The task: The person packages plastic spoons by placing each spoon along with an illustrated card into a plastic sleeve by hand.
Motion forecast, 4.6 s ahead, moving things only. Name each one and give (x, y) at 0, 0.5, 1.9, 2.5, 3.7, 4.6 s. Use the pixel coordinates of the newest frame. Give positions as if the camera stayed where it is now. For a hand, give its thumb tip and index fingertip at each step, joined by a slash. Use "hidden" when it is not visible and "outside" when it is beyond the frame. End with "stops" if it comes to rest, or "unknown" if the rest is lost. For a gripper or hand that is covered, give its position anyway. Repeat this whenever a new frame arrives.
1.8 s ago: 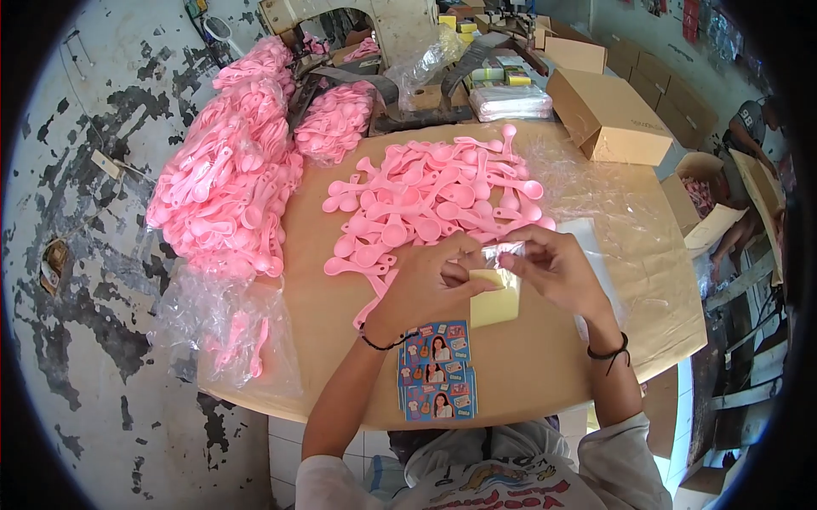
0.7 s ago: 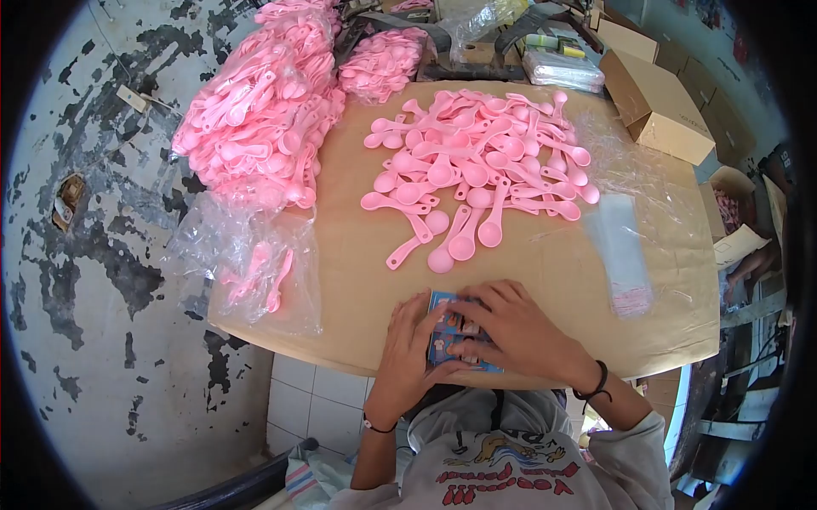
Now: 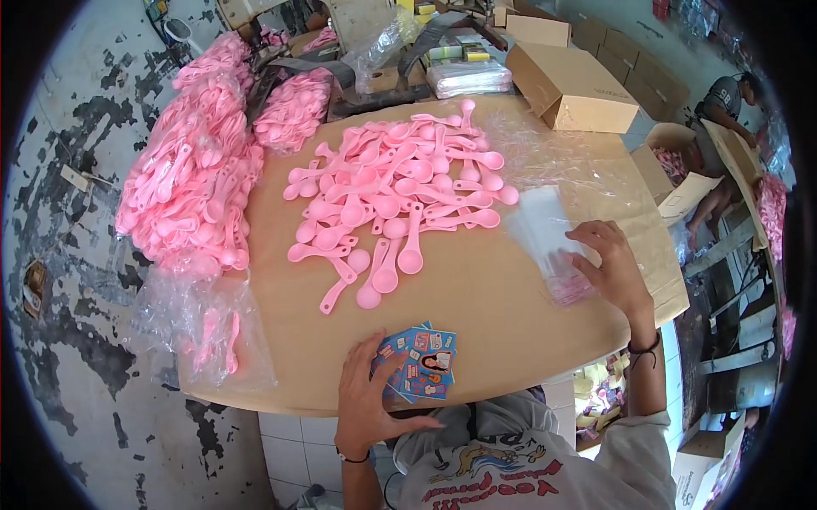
stack of blue illustrated cards: (419, 363) (415, 360) (402, 362) stops
clear plastic sleeve: hidden (549, 246) (541, 277) (302, 226) (288, 213) (297, 196)
blue illustrated card with yellow back: hidden hidden (403, 360) (387, 360) (335, 192) (347, 199)
left hand: (435, 401)/(410, 359) (422, 391)/(414, 359) (537, 258)/(548, 253) (289, 216)/(306, 194) (282, 198)/(298, 187) (312, 198)/(328, 192)
right hand: (575, 259)/(574, 240) (571, 264)/(573, 254) (553, 284)/(549, 280) (391, 344)/(394, 321) (359, 201)/(357, 196) (369, 200)/(366, 204)

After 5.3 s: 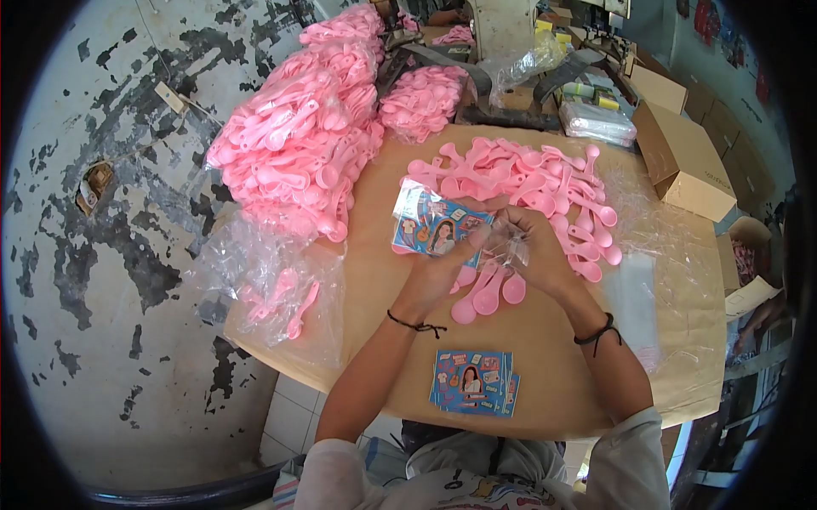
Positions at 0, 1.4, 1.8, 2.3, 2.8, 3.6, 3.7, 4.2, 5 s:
clear plastic sleeve: (453, 229) (504, 209) (536, 242) (530, 258) (511, 259) (515, 273) (517, 268) (510, 254) (540, 280)
blue illustrated card with yellow back: (440, 227) (484, 209) (541, 258) (530, 287) (508, 279) (512, 288) (517, 285) (513, 271) (536, 296)
pink plastic spoon: (490, 289) (535, 215) (533, 237) (536, 238) (521, 237) (523, 233) (523, 233) (524, 231) (553, 255)
left hand: (478, 233)/(483, 197) (463, 223)/(481, 199) (554, 261)/(532, 182) (544, 254)/(546, 232) (502, 216)/(513, 204) (522, 244)/(527, 238) (516, 233)/(525, 228) (494, 201)/(509, 199) (534, 230)/(550, 236)
right hand: (480, 235)/(481, 239) (556, 203)/(559, 191) (561, 215)/(563, 206) (545, 199)/(543, 196) (535, 204)/(530, 187) (537, 227)/(538, 222) (544, 209)/(544, 199) (677, 213)/(674, 193) (561, 268)/(559, 262)

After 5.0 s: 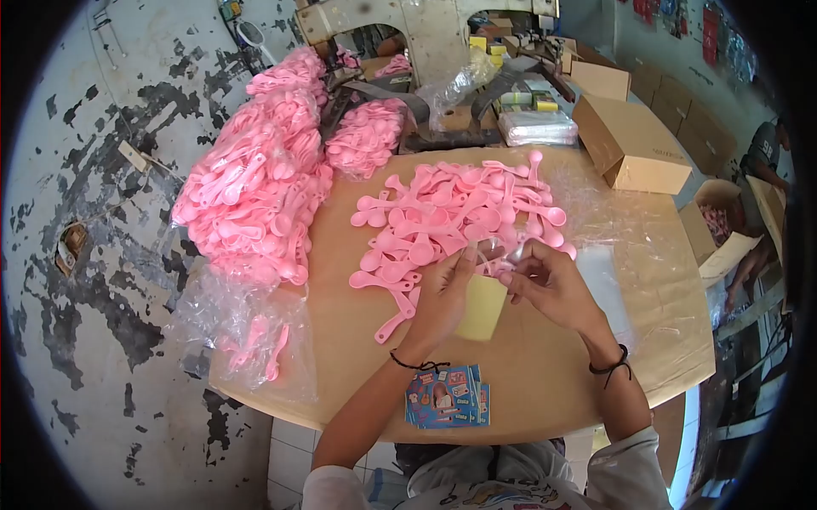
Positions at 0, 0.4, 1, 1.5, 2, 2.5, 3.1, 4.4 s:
clear plastic sleeve: (485, 292) (494, 292) (487, 309) (492, 319) (499, 326) (625, 381) hidden hidden
blue illustrated card with yellow back: (480, 307) (493, 310) (484, 317) (491, 326) (499, 334) (624, 393) hidden hidden
clear plastic sleeve: hidden hidden hidden hidden hidden hidden (604, 308) (432, 237)
left hand: (469, 246)/(490, 249) (485, 264)/(496, 260) (479, 274)/(493, 267) (463, 294)/(491, 286) (482, 304)/(483, 299) (490, 289)/(492, 265) (581, 358)/(593, 331) (437, 230)/(452, 216)
right hand: (502, 277)/(502, 272) (513, 272)/(506, 253) (525, 288)/(511, 276) (536, 297)/(521, 299) (539, 296)/(527, 302) (642, 360)/(643, 339) (613, 319)/(614, 311) (455, 378)/(454, 350)

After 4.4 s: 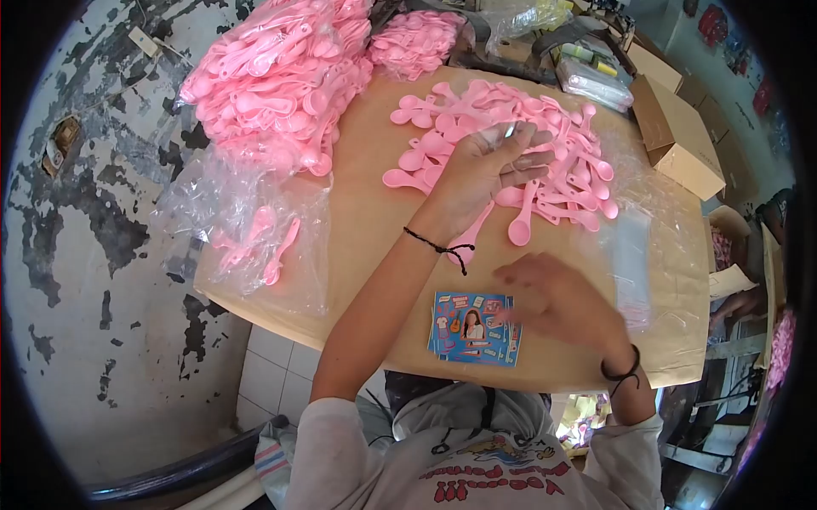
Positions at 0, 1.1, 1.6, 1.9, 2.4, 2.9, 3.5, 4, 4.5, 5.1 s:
clear plastic sleeve: (511, 143) (461, 92) (467, 93) (487, 133) (413, 104) (409, 108) (560, 112) (551, 174) (539, 199) (519, 225)
blue illustrated card with yellow back: (470, 324) (527, 165) (516, 141) (508, 148) (383, 104) (381, 110) (529, 120) (541, 202) (529, 221) (503, 243)
pink plastic spoon: (468, 238) (468, 238) (468, 238) (468, 238) (468, 239) (524, 115) (572, 116) (538, 160) (528, 180) (523, 206)
left hand: (526, 135)/(532, 129) (491, 110)/(500, 106) (475, 98)/(505, 106) (492, 107)/(505, 100) (432, 103)/(427, 69) (414, 93)/(410, 69) (483, 122)/(487, 106) (548, 181)/(544, 162) (520, 150)/(526, 146) (527, 178)/(529, 173)
right hand: (504, 307)/(507, 274) (550, 174)/(543, 171) (541, 150)/(534, 156) (537, 149)/(530, 149) (489, 221)/(472, 206) (560, 120)/(552, 123) (631, 100)/(620, 96) (586, 76)/(575, 78) (556, 148)/(553, 132) (551, 167)/(550, 159)

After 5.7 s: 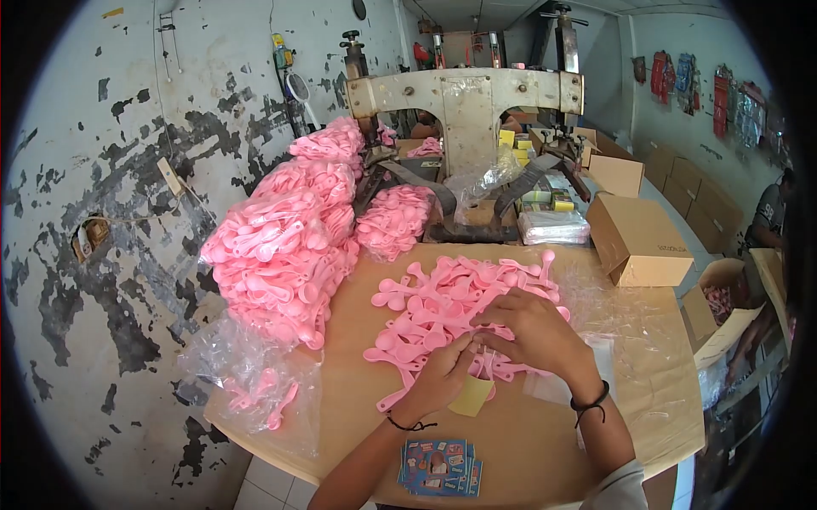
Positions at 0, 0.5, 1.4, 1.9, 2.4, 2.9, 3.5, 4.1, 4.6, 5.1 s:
clear plastic sleeve: (475, 382) (488, 370) (474, 375) (488, 381) (480, 375) (477, 365) (476, 371) (503, 368) (662, 493) hidden
blue illustrated card with yellow back: (471, 395) (487, 384) (471, 387) (485, 393) (478, 387) (474, 375) (474, 378) (504, 375) (659, 495) hidden
pink plastic spoon: (484, 366) (488, 358) (477, 357) (490, 363) (480, 358) (477, 342) hidden hidden hidden hidden
left hand: (473, 348)/(484, 337) (473, 341)/(486, 331) (475, 339)/(488, 337) (490, 358)/(502, 351) (479, 340)/(488, 337) (466, 335)/(474, 322) (462, 346)/(470, 343) (479, 366)/(472, 346) (492, 370)/(497, 360) (507, 381)/(510, 367)
right hand: (488, 339)/(486, 326) (536, 288)/(529, 281) (707, 471)/(701, 470) (619, 340)/(609, 317) (495, 362)/(492, 341) (490, 344)/(481, 330) (513, 348)/(499, 349) (517, 348)/(516, 337) (717, 473)/(724, 462) (572, 384)/(572, 376)

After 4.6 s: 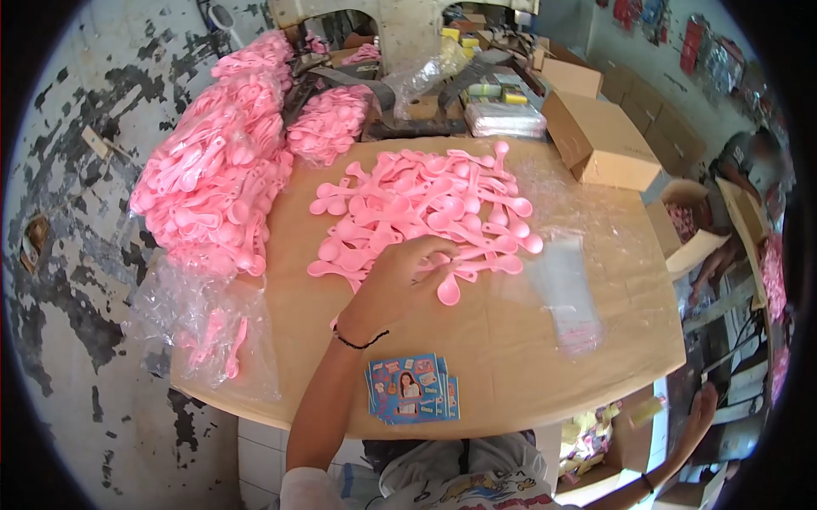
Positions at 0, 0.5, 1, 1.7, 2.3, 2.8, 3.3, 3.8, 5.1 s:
clear plastic sleeve: hidden (566, 300) (427, 271) (369, 225) (315, 210) (341, 224) (350, 227) (333, 222) (377, 215)
blue illustrated card with yellow back: (407, 386) (407, 386) (407, 386) (409, 384) (449, 224) (431, 223) (443, 210) (456, 209) (428, 228)
left hand: (453, 269)/(457, 256) (472, 281)/(473, 265) (363, 228)/(470, 254) (386, 215)/(393, 205) (347, 206)/(350, 202) (362, 215)/(360, 208) (379, 215)/(381, 208) (365, 210)/(371, 205) (395, 215)/(404, 206)
right hand: (702, 396)/(707, 386) (545, 284)/(544, 275) (451, 255)/(443, 245) (409, 357)/(412, 346) (466, 219)/(460, 222) (450, 227)/(442, 223) (460, 216)/(456, 208) (466, 211)/(461, 206) (464, 254)/(445, 239)

